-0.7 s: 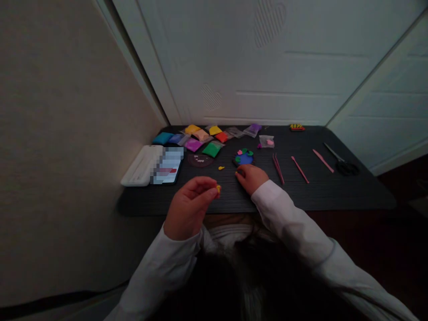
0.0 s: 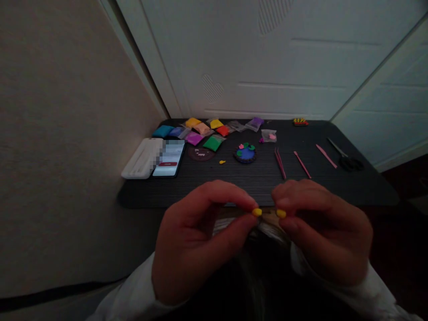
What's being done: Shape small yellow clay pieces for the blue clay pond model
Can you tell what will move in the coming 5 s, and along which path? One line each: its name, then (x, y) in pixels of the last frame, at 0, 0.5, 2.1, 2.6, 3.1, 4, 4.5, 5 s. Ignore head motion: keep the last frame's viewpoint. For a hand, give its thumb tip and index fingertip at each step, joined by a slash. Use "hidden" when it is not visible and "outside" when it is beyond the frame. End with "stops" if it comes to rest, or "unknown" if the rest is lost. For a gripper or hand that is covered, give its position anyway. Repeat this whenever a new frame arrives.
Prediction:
yellow clay crescent: (257, 212) (268, 221) (215, 172) (212, 177) (216, 175) (242, 156) (244, 159) (244, 162)
tiny yellow clay ball: (282, 214) (276, 223) hidden hidden hidden hidden hidden hidden
left hand: (252, 222)/(258, 209) (258, 233)/(271, 218) (214, 175)/(213, 166) (211, 179)/(210, 171) (215, 176)/(215, 170) (242, 156)/(240, 152) (239, 158)/(241, 154) (242, 161)/(243, 158)
right hand: (284, 227)/(282, 208) (281, 238)/(278, 216) (273, 221)/(267, 221) unknown

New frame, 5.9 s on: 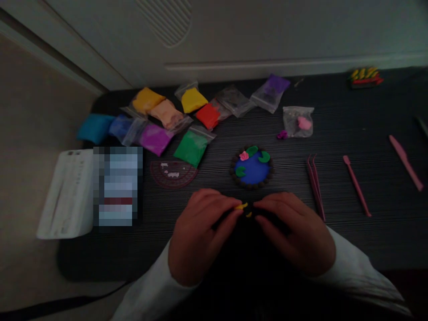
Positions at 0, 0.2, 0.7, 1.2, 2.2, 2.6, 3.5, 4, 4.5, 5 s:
small yellow clay lump: (241, 207) (255, 214) (255, 220) (250, 212) (248, 214) (252, 221) (252, 219) (251, 218) (218, 193) (222, 195)
left hand: (236, 216)/(244, 203) (252, 225)/(261, 214) (250, 223)/(254, 220) (246, 221)/(252, 210) (245, 222)/(250, 213) (251, 234)/(254, 220) (252, 226)/(256, 218) (250, 228)/(252, 218) (218, 201)/(219, 191) (220, 202)/(223, 192)
right hand: (262, 222)/(254, 207) (268, 225)/(258, 207) (270, 228)/(264, 225) (270, 222)/(265, 213) (276, 236)/(270, 232) (267, 234)/(256, 214) (285, 219)/(280, 210) (284, 222)/(291, 209) (290, 230)/(285, 218) (284, 218)/(294, 181)

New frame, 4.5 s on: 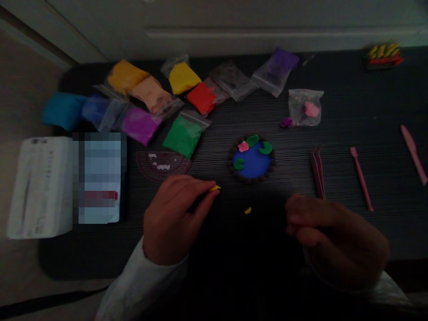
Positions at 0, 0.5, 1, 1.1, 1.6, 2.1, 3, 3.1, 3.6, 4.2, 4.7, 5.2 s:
tiny yellow clay ball: (290, 209) (291, 205) (284, 219) (282, 214) (287, 220) (289, 217) (292, 223) (286, 217) (266, 215) (262, 223) (276, 228) (263, 215)
small yellow clay lump: (215, 188) (219, 189) (219, 189) (219, 189) (219, 190) (219, 190) (220, 191) (220, 191) (245, 214) (255, 225) (246, 210) (248, 215)
left hand: (215, 197)/(215, 186) (217, 197)/(220, 187) (217, 196)/(219, 187) (216, 197)/(219, 187) (218, 198)/(220, 187) (216, 199)/(219, 186) (218, 199)/(220, 190) (218, 199)/(221, 189) (242, 223)/(244, 213) (249, 233)/(258, 225) (242, 216)/(244, 209) (244, 222)/(248, 214)
right hand: (296, 233)/(291, 219) (287, 216)/(304, 178) (276, 230)/(284, 214) (278, 225)/(279, 205) (280, 231)/(284, 220) (283, 229)/(283, 215) (287, 235)/(284, 229) (283, 229)/(281, 216) (267, 225)/(260, 211) (262, 229)/(255, 225) (273, 237)/(268, 232) (265, 228)/(260, 215)

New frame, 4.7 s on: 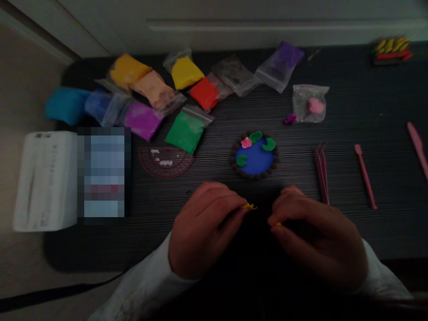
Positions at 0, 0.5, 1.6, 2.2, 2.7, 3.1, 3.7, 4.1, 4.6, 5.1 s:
tiny yellow clay ball: (278, 224) (266, 211) hidden (282, 217) (283, 215) (284, 213) (285, 209) (286, 214) (290, 216) (295, 218)
small yellow clay lump: (248, 206) (251, 210) (247, 206) (220, 185) (200, 175) (209, 183) hidden hidden hidden (218, 178)
left hand: (244, 212)/(247, 205) (246, 218)/(250, 210) (245, 214)/(249, 206) (219, 192)/(220, 184) (200, 187)/(205, 168) (210, 190)/(212, 176) (213, 190)/(220, 179) (217, 189)/(221, 182) (214, 187)/(221, 169) (217, 188)/(221, 174)
right hand: (276, 232)/(271, 227) (268, 223)/(262, 210) (282, 215)/(268, 197) (275, 227)/(277, 216) (293, 226)/(288, 229) (290, 223)/(282, 210) (284, 219)/(278, 208) (280, 221)/(280, 211) (283, 217)/(276, 206) (280, 219)/(279, 209)

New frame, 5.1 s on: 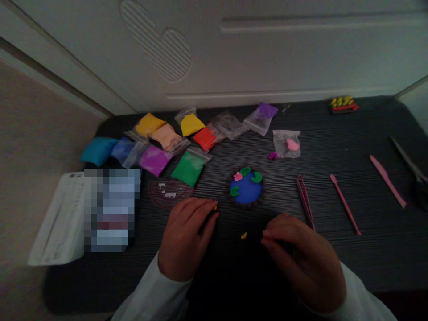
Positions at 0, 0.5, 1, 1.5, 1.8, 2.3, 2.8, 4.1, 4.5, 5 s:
yellow clay crescent: (244, 235) (244, 235) (244, 235) (244, 235) (244, 235) (244, 235) (243, 236) (252, 248) (251, 249) (244, 249)
tiny yellow clay ball: (278, 245) (282, 247) (276, 249) (271, 245) (272, 240) (267, 238) (272, 244) hidden hidden hidden
left hand: (215, 217)/(218, 204) (213, 219)/(216, 205) (212, 219)/(216, 206) (212, 220)/(216, 207) (212, 220)/(216, 207) (213, 218)/(216, 206) (237, 239)/(240, 231) (248, 255)/(254, 247) (246, 255)/(253, 248) (240, 255)/(244, 248)
right hand: (267, 247)/(263, 237) (277, 251)/(276, 248) (278, 255)/(270, 251) (267, 249)/(272, 247) (273, 249)/(266, 239) (266, 247)/(261, 235) (272, 253)/(267, 241) (278, 281)/(271, 279) (273, 276)/(262, 269) (271, 275)/(263, 270)

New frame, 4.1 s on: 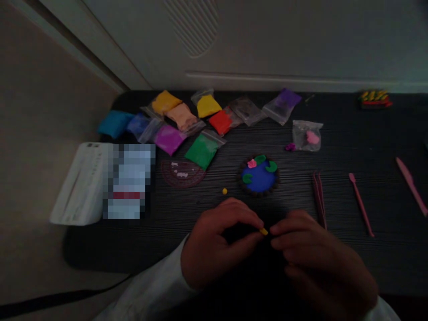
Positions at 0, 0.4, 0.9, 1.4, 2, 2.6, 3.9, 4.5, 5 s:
yellow clay crescent: (264, 232) (261, 232) (255, 231) (253, 230) (254, 225) (255, 226) (272, 233) stops
tiny yellow clay ball: hidden hidden hidden hidden (290, 244) (283, 236) (287, 237) (279, 239) (276, 237)
left hand: (259, 239)/(265, 231) (257, 238)/(266, 232) (251, 236)/(257, 230) (254, 234)/(253, 222) (254, 230)/(253, 222) (253, 229)/(253, 222) (269, 241)/(273, 233) (271, 245)/(272, 229) (271, 242)/(271, 226)
right hand: (290, 265)/(286, 261) (283, 261)/(276, 252) (282, 259)/(277, 252) (285, 245)/(282, 238) (287, 252)/(283, 240) (280, 243)/(280, 233) (284, 245)/(284, 234) (279, 247)/(275, 234) (281, 245)/(273, 233)

